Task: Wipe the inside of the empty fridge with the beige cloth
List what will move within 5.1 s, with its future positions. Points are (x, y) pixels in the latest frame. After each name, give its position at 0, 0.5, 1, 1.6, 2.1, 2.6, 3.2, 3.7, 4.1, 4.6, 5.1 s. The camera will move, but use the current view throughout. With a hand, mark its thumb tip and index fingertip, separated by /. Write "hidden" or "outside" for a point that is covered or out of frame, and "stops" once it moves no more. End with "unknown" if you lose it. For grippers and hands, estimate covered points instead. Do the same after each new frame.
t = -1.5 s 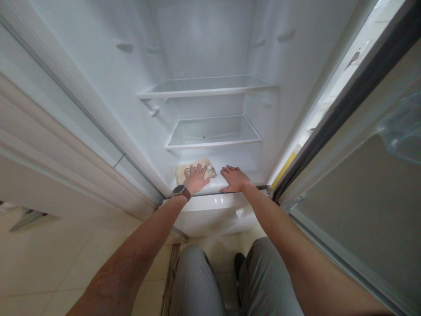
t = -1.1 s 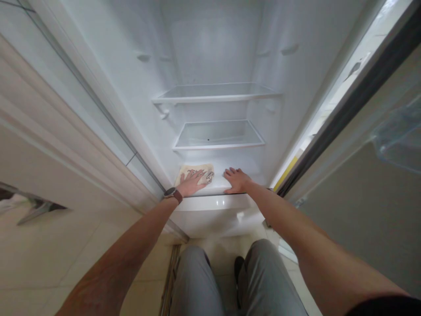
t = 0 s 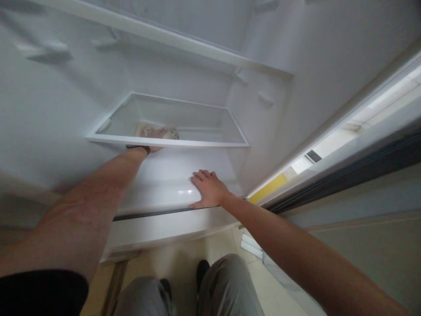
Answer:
beige printed cloth: (157, 133) (156, 137) (156, 162) (158, 174) (160, 166) (161, 159) (164, 148) (168, 152) (172, 155) (176, 159) (177, 161)
left hand: (168, 142)/(167, 130) (171, 146)/(165, 142) (171, 171)/(170, 158) (182, 188)/(175, 168) (184, 177)/(175, 162) (185, 168)/(176, 155) (187, 153)/(177, 144) unknown
right hand: (191, 209)/(190, 180) (191, 208)/(191, 180) (192, 206)/(192, 180) (192, 205)/(192, 180) (192, 205)/(193, 181) (190, 207)/(182, 190) (192, 203)/(180, 206) (191, 202)/(178, 207) (192, 205)/(181, 207) stops

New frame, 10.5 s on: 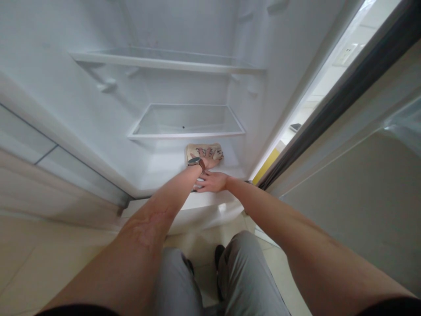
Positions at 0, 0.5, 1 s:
beige printed cloth: hidden (205, 145) (204, 133)

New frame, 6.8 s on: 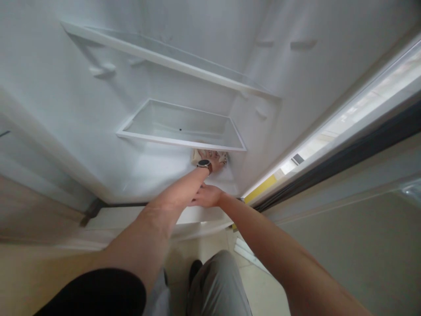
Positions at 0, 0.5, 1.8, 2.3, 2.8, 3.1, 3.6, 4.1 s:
beige printed cloth: (210, 156) (203, 157) hidden (201, 163) (178, 161) (162, 160) (163, 163) (163, 164)

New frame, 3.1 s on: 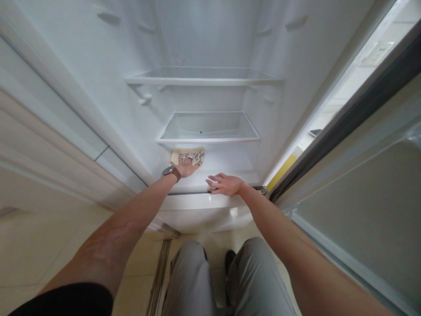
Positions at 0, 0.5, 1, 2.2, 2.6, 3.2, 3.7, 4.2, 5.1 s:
beige printed cloth: (188, 158) (189, 160) (189, 161) (189, 161) (187, 161) (187, 161) (187, 161) (187, 161) (200, 146)
left hand: (200, 165)/(195, 158) (189, 170)/(191, 162) (188, 170)/(191, 162) (185, 169)/(188, 168) (186, 186)/(189, 173) (185, 193)/(191, 181) (195, 189)/(205, 182) stops
right hand: (216, 190)/(210, 191) (216, 191)/(210, 190) (216, 190)/(211, 190) (217, 190)/(211, 190) (218, 190)/(211, 190) (218, 190)/(211, 190) (218, 190)/(211, 191) (210, 183)/(207, 181) (198, 137)/(191, 140)

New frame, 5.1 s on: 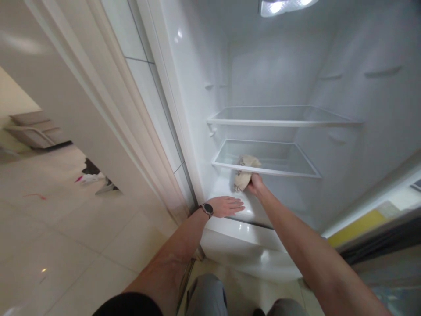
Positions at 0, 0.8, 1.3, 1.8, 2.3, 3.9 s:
beige printed cloth: (246, 172) (235, 150) (280, 152) (260, 153) (246, 156) (312, 187)
right hand: (246, 164)/(237, 165) (246, 148)/(238, 141) (286, 155)/(288, 151) (272, 153)/(268, 146) (259, 155)/(251, 148) (320, 188)/(315, 179)

